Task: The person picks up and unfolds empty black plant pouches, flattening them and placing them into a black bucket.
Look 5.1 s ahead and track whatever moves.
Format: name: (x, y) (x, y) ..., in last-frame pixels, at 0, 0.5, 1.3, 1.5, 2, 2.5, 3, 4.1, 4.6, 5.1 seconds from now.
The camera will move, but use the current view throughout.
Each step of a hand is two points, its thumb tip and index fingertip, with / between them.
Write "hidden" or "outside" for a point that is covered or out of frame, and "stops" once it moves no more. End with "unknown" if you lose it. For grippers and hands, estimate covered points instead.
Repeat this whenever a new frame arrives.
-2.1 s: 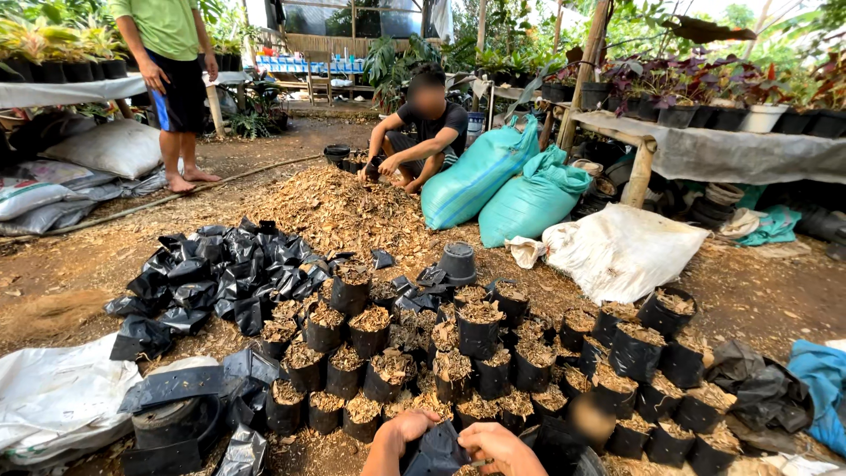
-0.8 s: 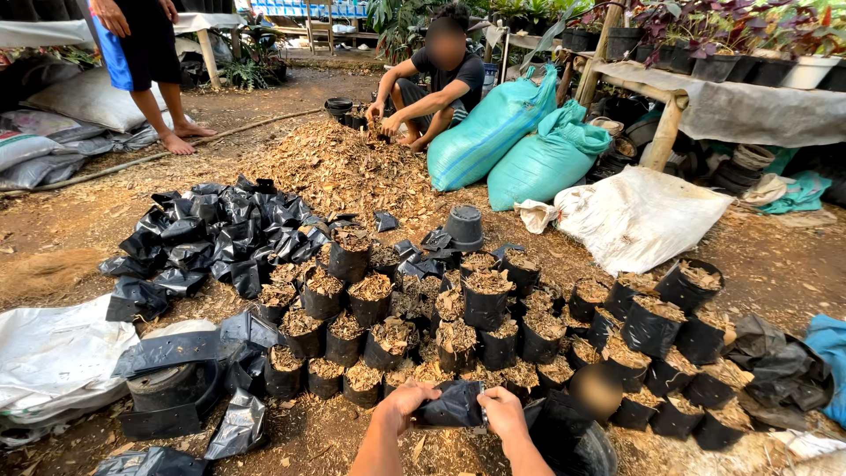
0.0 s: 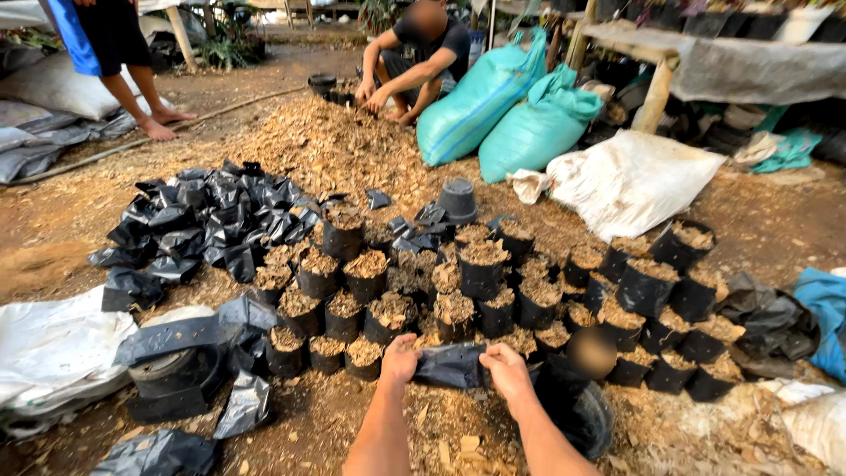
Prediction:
black plastic plant pouch: (451, 366) (444, 366) (441, 392) (444, 379) (459, 385) (450, 381) (460, 356) (445, 363) (449, 370) (450, 358)
left hand: (422, 348)/(419, 335) (422, 354)/(414, 332) (430, 358)/(414, 352) (444, 358)/(438, 367) (448, 371)/(449, 379) (429, 388)/(443, 369) (436, 355)/(432, 364) (428, 348)/(424, 354) (425, 357)/(425, 371) (423, 348)/(426, 357)
right hand: (483, 355)/(483, 358) (477, 359)/(476, 361) (467, 362)/(467, 363) (464, 359)/(464, 360) (479, 357)/(480, 351) (479, 363)/(475, 373) (498, 364)/(493, 367) (477, 365)/(473, 364) (473, 354)/(480, 355) (482, 338)/(484, 351)

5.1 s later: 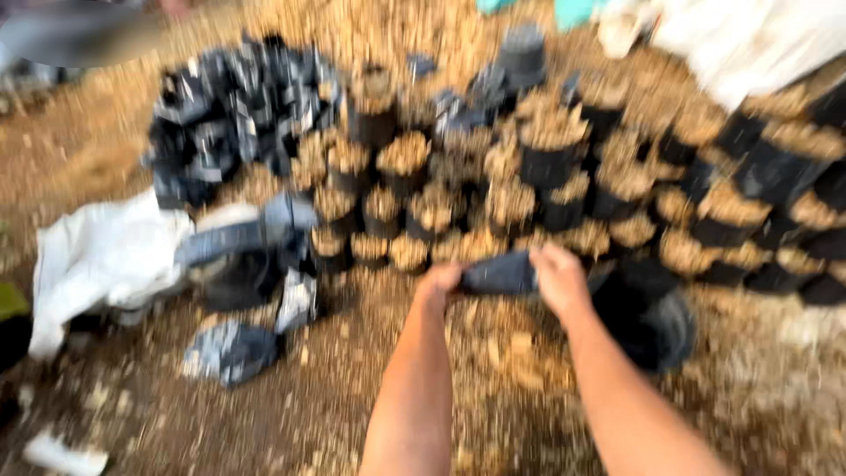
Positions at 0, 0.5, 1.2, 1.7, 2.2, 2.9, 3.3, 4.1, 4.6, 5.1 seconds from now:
black plastic plant pouch: (498, 275) (502, 292) (510, 297) (513, 289) (540, 264) (515, 299) (525, 286) (500, 245) (519, 233) (512, 235)
left hand: (469, 265)/(473, 273) (468, 277)/(475, 286) (514, 266)/(498, 277) (500, 267)/(487, 281) (493, 260)/(483, 287) (514, 293)/(513, 282) (522, 291)/(524, 286) (515, 241)/(539, 257) (506, 231)/(530, 247) (480, 223)/(510, 235)
right hand: (536, 255)/(537, 269) (535, 273)/(541, 289) (524, 274)/(519, 272) (534, 271)/(536, 261) (555, 264)/(553, 263) (554, 261)/(539, 296) (542, 283)/(534, 297) (526, 252)/(516, 260) (521, 253)/(514, 273) (516, 263)/(512, 276)

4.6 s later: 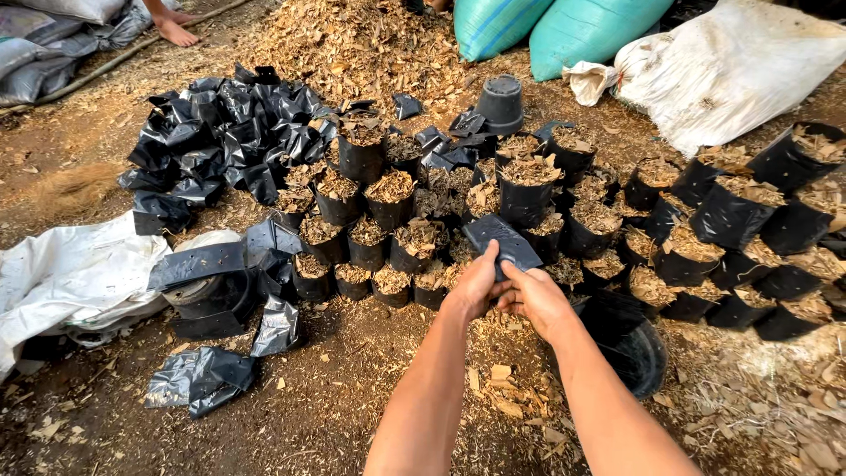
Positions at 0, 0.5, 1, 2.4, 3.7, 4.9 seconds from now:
black plastic plant pouch: (502, 245) (495, 246) (511, 244) (497, 243) (499, 225) (682, 328)
left hand: (489, 242)/(512, 258) (464, 234)/(493, 247) (405, 243)/(423, 237) (506, 244)/(524, 258) (485, 250)/(491, 264) (448, 301)/(442, 296)
right hand: (504, 264)/(496, 284) (499, 273)/(495, 287) (522, 276)/(513, 279) (515, 256)/(512, 278) (518, 251)/(517, 277) (705, 322)/(711, 316)

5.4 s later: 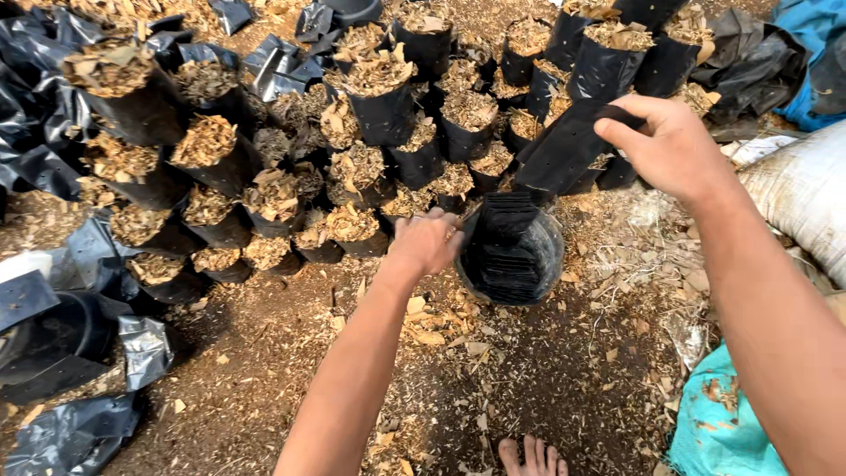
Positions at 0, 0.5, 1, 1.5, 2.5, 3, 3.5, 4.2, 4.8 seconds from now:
black plastic plant pouch: (571, 148) (580, 225) (600, 222) (580, 229) (521, 241) (518, 240) hidden hidden hidden
stack of flattened black pouches: (506, 249) (506, 249) (506, 249) (516, 221) (512, 224) (514, 223) (515, 219) (506, 219) (511, 226)
left hand: (466, 243)/(459, 227) (516, 302)/(508, 233) (508, 289)/(518, 236) (505, 239)/(490, 175) (516, 229)/(479, 213) (524, 226)/(481, 214) (522, 227)/(479, 201) (514, 223)/(469, 201) (514, 212)/(485, 189)
right hand: (600, 132)/(595, 126) (614, 218)/(610, 213) (638, 221)/(638, 216) (628, 224)/(628, 215) (522, 247)/(525, 226) (508, 246)/(542, 224) (512, 237)/(555, 207) (501, 242)/(526, 211) (507, 248)/(548, 215)

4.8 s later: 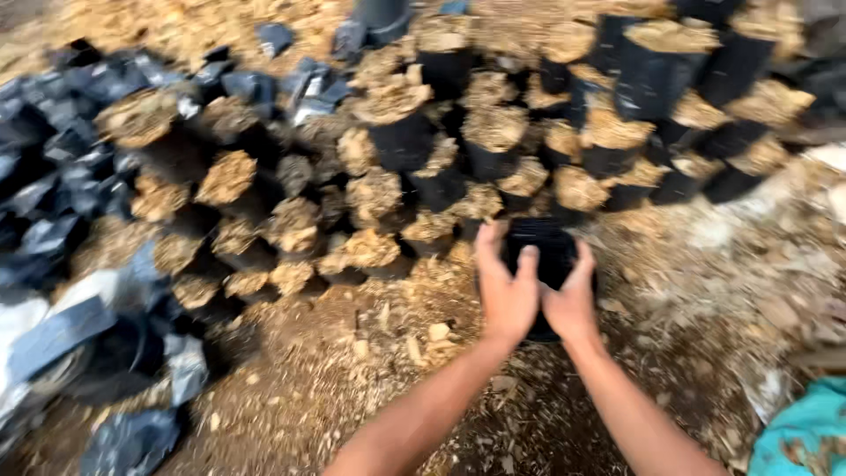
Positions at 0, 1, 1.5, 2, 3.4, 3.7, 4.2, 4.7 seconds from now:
left hand: (530, 249)/(499, 222) (547, 268)/(540, 207) (529, 269)/(502, 207) (553, 269)/(503, 263) (545, 249)/(504, 243) (536, 252)/(496, 252) (387, 224)/(372, 204) (363, 316)/(347, 299)
right hand: (532, 279)/(580, 242) (532, 282)/(538, 263) (525, 280)/(579, 257) (535, 280)/(565, 244) (541, 280)/(565, 225) (537, 287)/(546, 222) (534, 288)/(514, 224) (551, 250)/(538, 194)

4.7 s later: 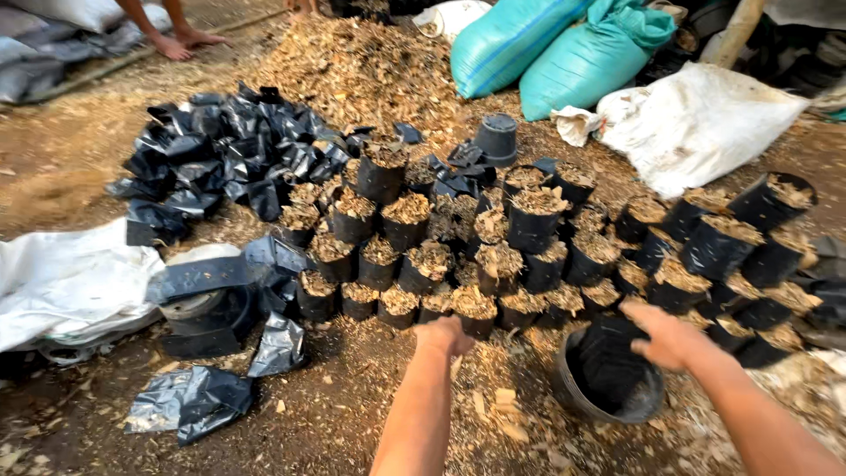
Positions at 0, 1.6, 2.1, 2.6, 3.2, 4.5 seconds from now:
black plastic plant pouch: (278, 345) (278, 345) (282, 377) (273, 366) (293, 357) (509, 291)
left hand: (477, 350)/(455, 336) (296, 386)/(273, 385) (297, 378)/(278, 387) (286, 368)/(270, 381) (300, 366)/(301, 373) (495, 291)/(498, 288)

